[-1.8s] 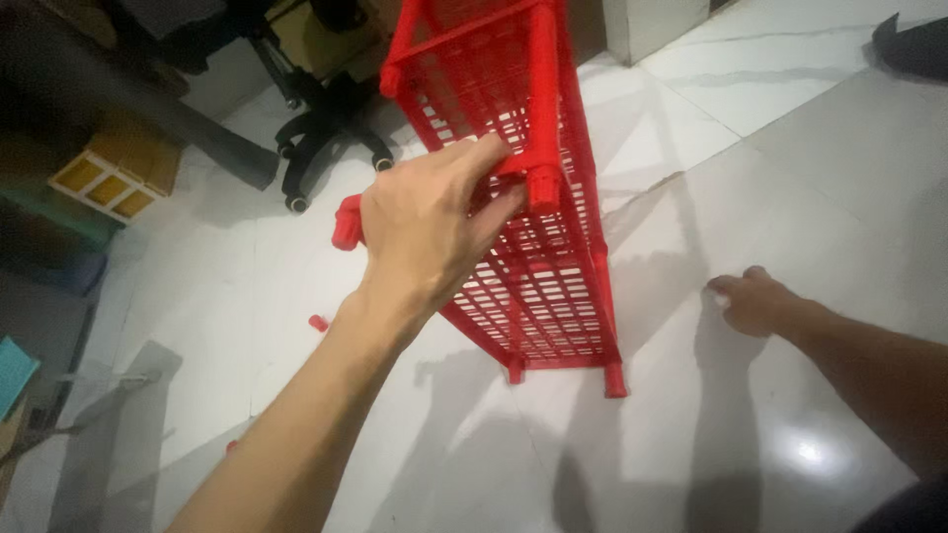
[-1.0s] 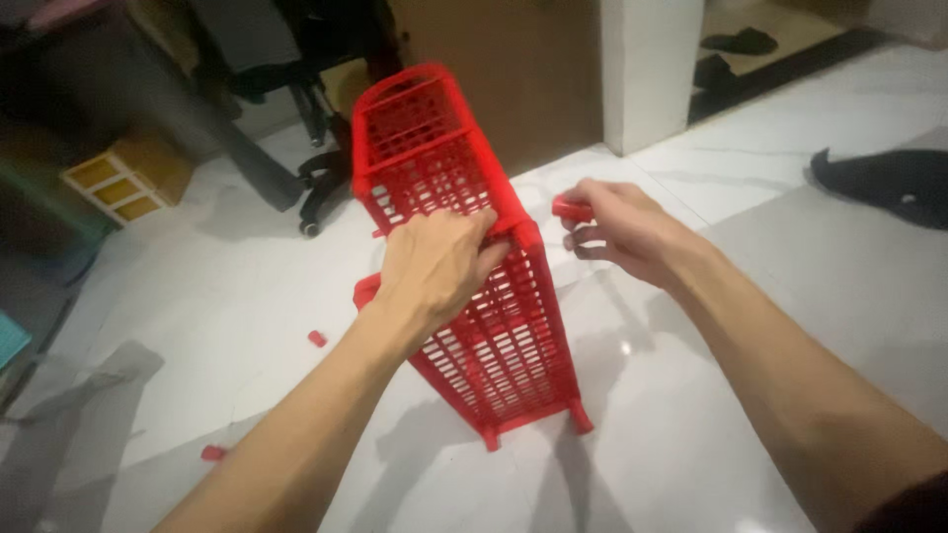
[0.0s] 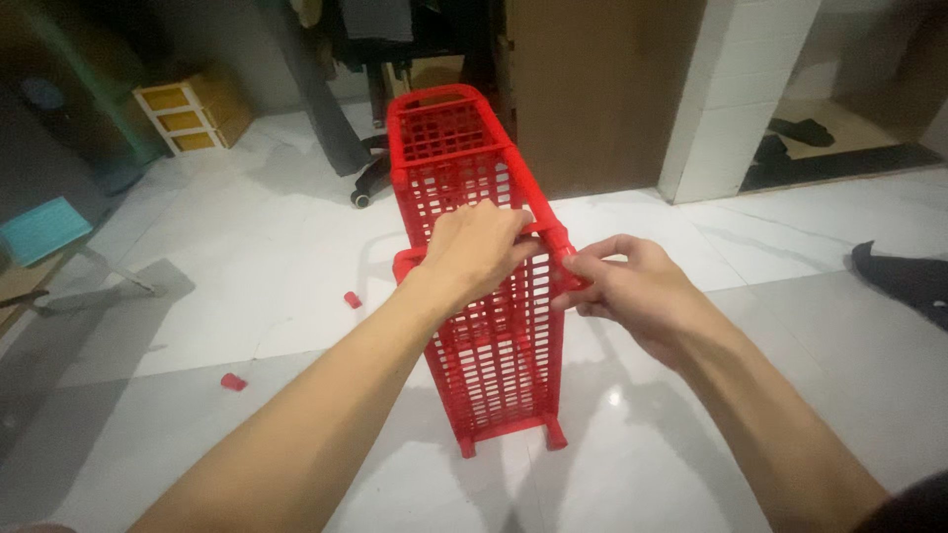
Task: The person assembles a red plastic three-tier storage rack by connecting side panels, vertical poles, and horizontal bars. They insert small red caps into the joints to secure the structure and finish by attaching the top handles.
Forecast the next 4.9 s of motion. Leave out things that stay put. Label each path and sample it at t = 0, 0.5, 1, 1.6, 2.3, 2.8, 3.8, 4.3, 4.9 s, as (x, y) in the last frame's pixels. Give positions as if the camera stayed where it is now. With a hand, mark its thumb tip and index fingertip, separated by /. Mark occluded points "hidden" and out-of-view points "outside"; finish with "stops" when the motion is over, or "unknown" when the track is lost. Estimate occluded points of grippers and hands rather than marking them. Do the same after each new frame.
red plastic three-tier rack: (481, 266) (478, 267) (477, 270) (464, 272) (441, 279) (439, 276) (465, 267) (470, 267) (473, 261)
small red cap: (570, 274) (561, 260) (562, 266) (536, 278) (504, 292) (491, 285) (470, 265) stops
left hand: (536, 247)/(532, 238) (536, 248)/(530, 239) (535, 257)/(521, 247) (516, 265)/(503, 248) (491, 257)/(505, 320) (489, 263)/(490, 294) (482, 259)/(465, 285) (477, 266)/(478, 306) (490, 259)/(468, 288)
right hand: (574, 260)/(578, 264) (564, 257)/(583, 264) (559, 250)/(550, 265) (531, 250)/(527, 295) (526, 227)/(535, 278) (496, 216)/(481, 248) (490, 211)/(482, 232) (495, 208)/(491, 232) (497, 204)/(486, 225)

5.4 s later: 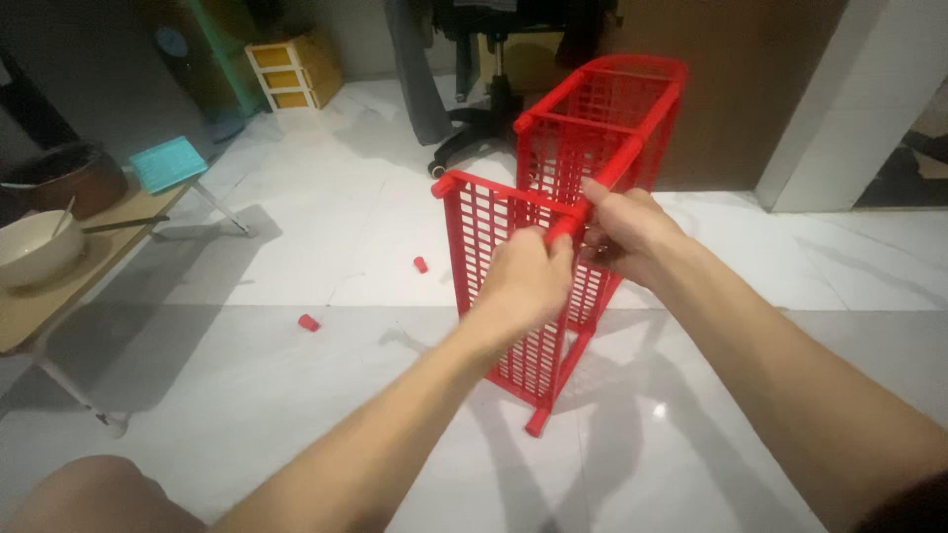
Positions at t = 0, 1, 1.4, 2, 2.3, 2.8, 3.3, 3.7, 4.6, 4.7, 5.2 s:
red plastic three-tier rack: (557, 237) (553, 239) (571, 236) (564, 230) (580, 213) (582, 211) (564, 208) (562, 203) (574, 210) stops
small red cap: (560, 232) (561, 233) (576, 239) (588, 235) (606, 243) (646, 293) (630, 274) (591, 257) (550, 234) (551, 232) (541, 227)
small red cap: (419, 265) (419, 265) (419, 265) (419, 265) (419, 265) (433, 261) (432, 233) (431, 207) (435, 150) (438, 154) (446, 151)
left hand: (557, 240)/(547, 259) (563, 246)/(551, 254) (589, 260)/(566, 230) (440, 293)/(432, 304) (425, 292)/(415, 275) (425, 288)/(440, 276) (420, 320)/(420, 315) (453, 226)/(448, 234) (452, 171)/(444, 177) (455, 179)/(447, 185) (455, 172)/(448, 175)
right hand: (587, 182)/(585, 207) (584, 182)/(576, 206) (605, 181)/(594, 209) (618, 170)/(606, 202) (624, 171)/(619, 190) (640, 181)/(655, 203) (617, 175)/(627, 205) (604, 172)/(602, 190) (591, 162)/(599, 193) (593, 160)/(600, 190) (527, 157)/(521, 163)

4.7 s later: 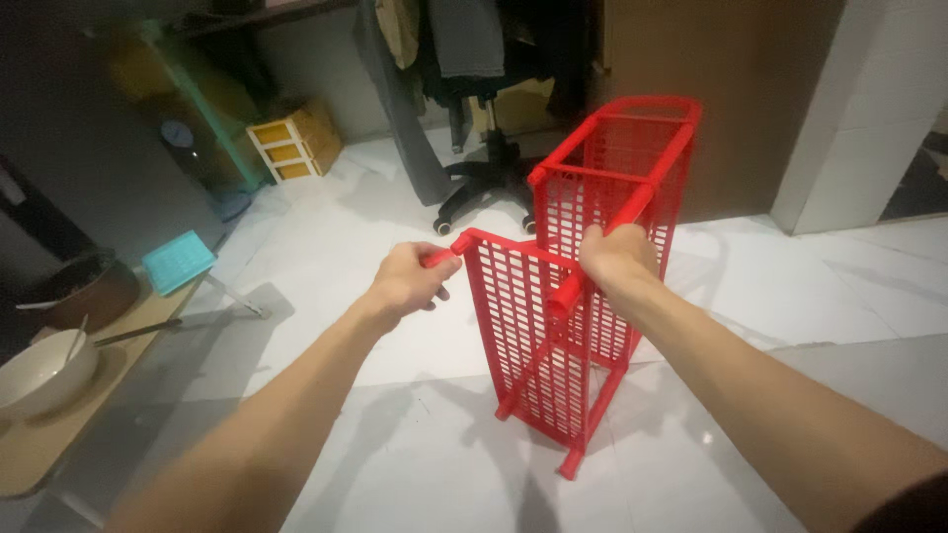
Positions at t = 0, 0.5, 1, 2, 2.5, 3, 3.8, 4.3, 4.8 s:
red plastic three-tier rack: (582, 274) (585, 284) (575, 280) (578, 286) (577, 285) (577, 283) (573, 282) (536, 274) (526, 283)
small red cap: (561, 302) (550, 302) (544, 309) (548, 315) (548, 309) (547, 311) (549, 314) (542, 313) (576, 330)
small red cap: (438, 258) (446, 251) (443, 249) (452, 254) (453, 253) (454, 258) (453, 249) (412, 254) (421, 257)
left hand: (459, 261)/(452, 265) (458, 252)/(452, 254) (458, 241)/(451, 257) (459, 256)/(438, 264) (461, 244)/(448, 260) (452, 234)/(455, 264) (448, 233)/(444, 271) (377, 387)/(362, 396) (324, 456)/(324, 443)
right hand: (594, 228)/(606, 254) (528, 236)/(523, 239) (503, 244)/(504, 256) (508, 249)/(507, 259) (512, 247)/(511, 255) (508, 248)/(509, 261) (510, 247)/(514, 256) (492, 253)/(514, 246) (506, 267)/(530, 265)

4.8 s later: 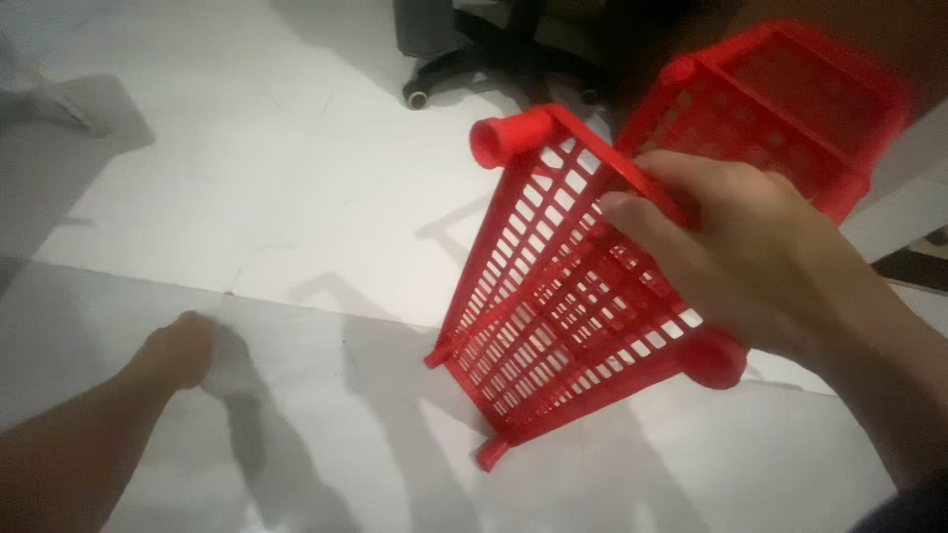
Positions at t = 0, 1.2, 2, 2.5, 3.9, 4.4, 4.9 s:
red plastic three-tier rack: (637, 244) (795, 254) (696, 334) (707, 357) (771, 398) (786, 412) (795, 419)
small red cap: (713, 360) (850, 438) outside hidden hidden hidden hidden
small red cap: (499, 141) (913, 118) (922, 418) outside hidden hidden hidden
small red cap: hidden hidden (435, 154) (449, 147) (503, 220) hidden hidden
left hand: (204, 349)/(206, 331) (416, 129)/(396, 174) (468, 131)/(444, 178) (480, 138)/(445, 157) (520, 221)/(499, 244) (551, 278)/(544, 302) (559, 275)/(531, 297)
right hand: (622, 208)/(642, 212) (933, 285)/(911, 230) (893, 479)/(834, 432) outside/(827, 466) (642, 344)/(640, 313) (664, 346)/(649, 304) (661, 352)/(645, 312)

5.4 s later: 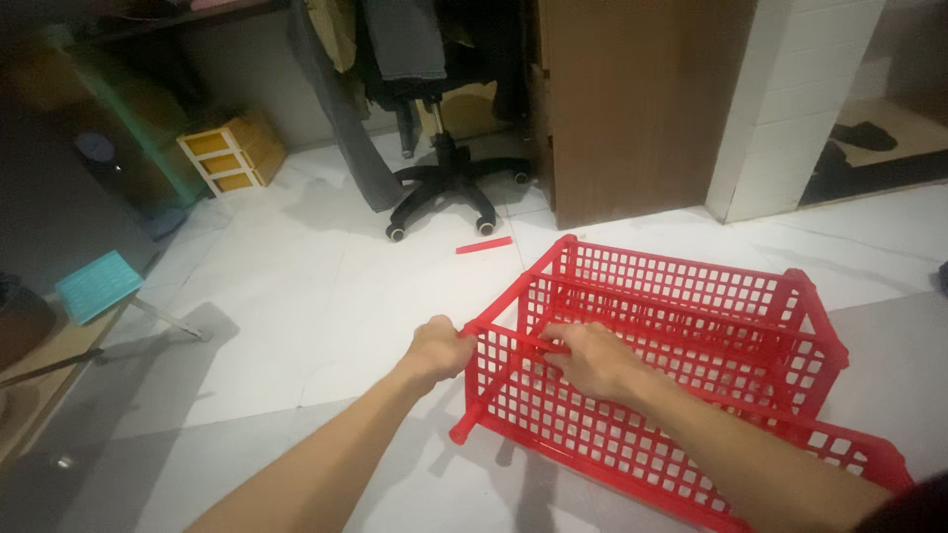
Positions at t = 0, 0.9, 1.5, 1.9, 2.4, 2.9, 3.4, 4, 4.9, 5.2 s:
red plastic three-tier rack: (652, 370) (658, 376) (659, 379) (650, 382) (651, 393) (514, 409) (421, 438) (383, 367) (382, 356) (382, 356)
small red cap: hidden hidden hidden hidden hidden (737, 468) (623, 466) (562, 433) hidden hidden
small red cap: hidden hidden hidden (926, 456) (942, 410) (717, 325) (633, 357) (560, 385) hidden hidden
small red cap: hidden (457, 338) (461, 332) (452, 342) (431, 363) (292, 476) outside (220, 528) (310, 412) (310, 412)
red plastic pole: (483, 246) (483, 246) (483, 246) (483, 246) (483, 246) (483, 246) (483, 246) (483, 246) (507, 239) (508, 288)
left hand: (470, 338)/(457, 348) (461, 318)/(471, 331) (463, 320)/(448, 356) (486, 350)/(489, 294) (496, 386)/(510, 334) (394, 443)/(388, 403) (432, 466)/(415, 422) (425, 444)/(428, 430) (449, 395)/(422, 403) (450, 354)/(432, 365)
right hand: (549, 360)/(548, 344) (543, 356)/(538, 341) (546, 365)/(537, 346) (540, 357)/(532, 341) (540, 346)/(521, 317) (535, 389)/(528, 358) (514, 381)/(515, 370) (493, 279)/(499, 277) (532, 259)/(533, 247) (535, 303)/(537, 290)

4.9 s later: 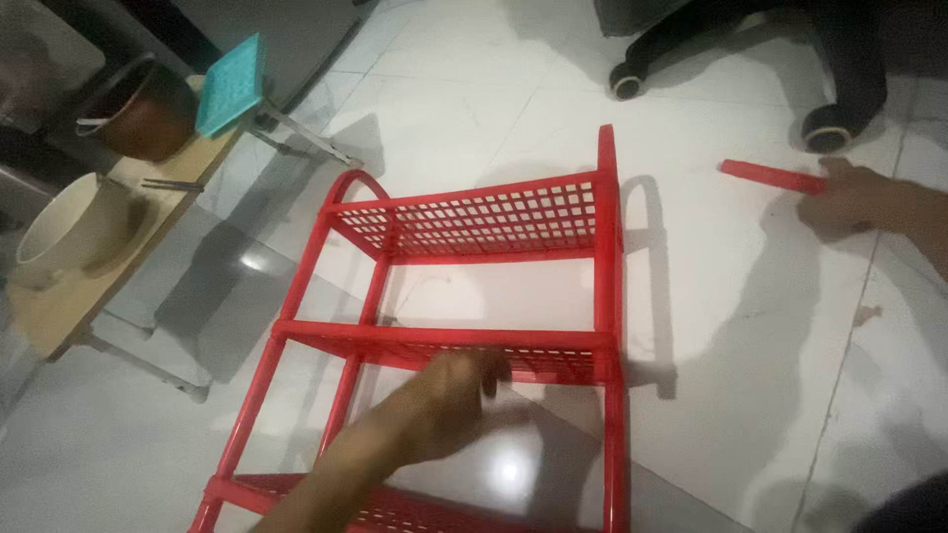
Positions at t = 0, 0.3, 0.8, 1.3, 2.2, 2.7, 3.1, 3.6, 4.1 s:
red plastic three-tier rack: (452, 348) (452, 348) (452, 348) (435, 377) (324, 532) outside outside outside outside
small red cap: hidden hidden outside (647, 515) outside outside outside outside outside
small red cap: (203, 520) (203, 520) (203, 520) outside outside outside outside outside outside
red plastic pole: (785, 179) (727, 256) (666, 294) (642, 378) outside outside outside outside outside
left hand: (527, 422)/(497, 389) (562, 364)/(533, 352) (606, 371)/(577, 310) (616, 477)/(608, 461) outside/(541, 515) outside outside outside outside
right hand: (802, 214)/(820, 192) (755, 277)/(771, 259) (667, 279)/(657, 267) (691, 315)/(654, 307) (624, 464)/(627, 454) (614, 450)/(599, 477) (627, 383)/(603, 418) (656, 383)/(640, 404) (644, 397)/(612, 413)

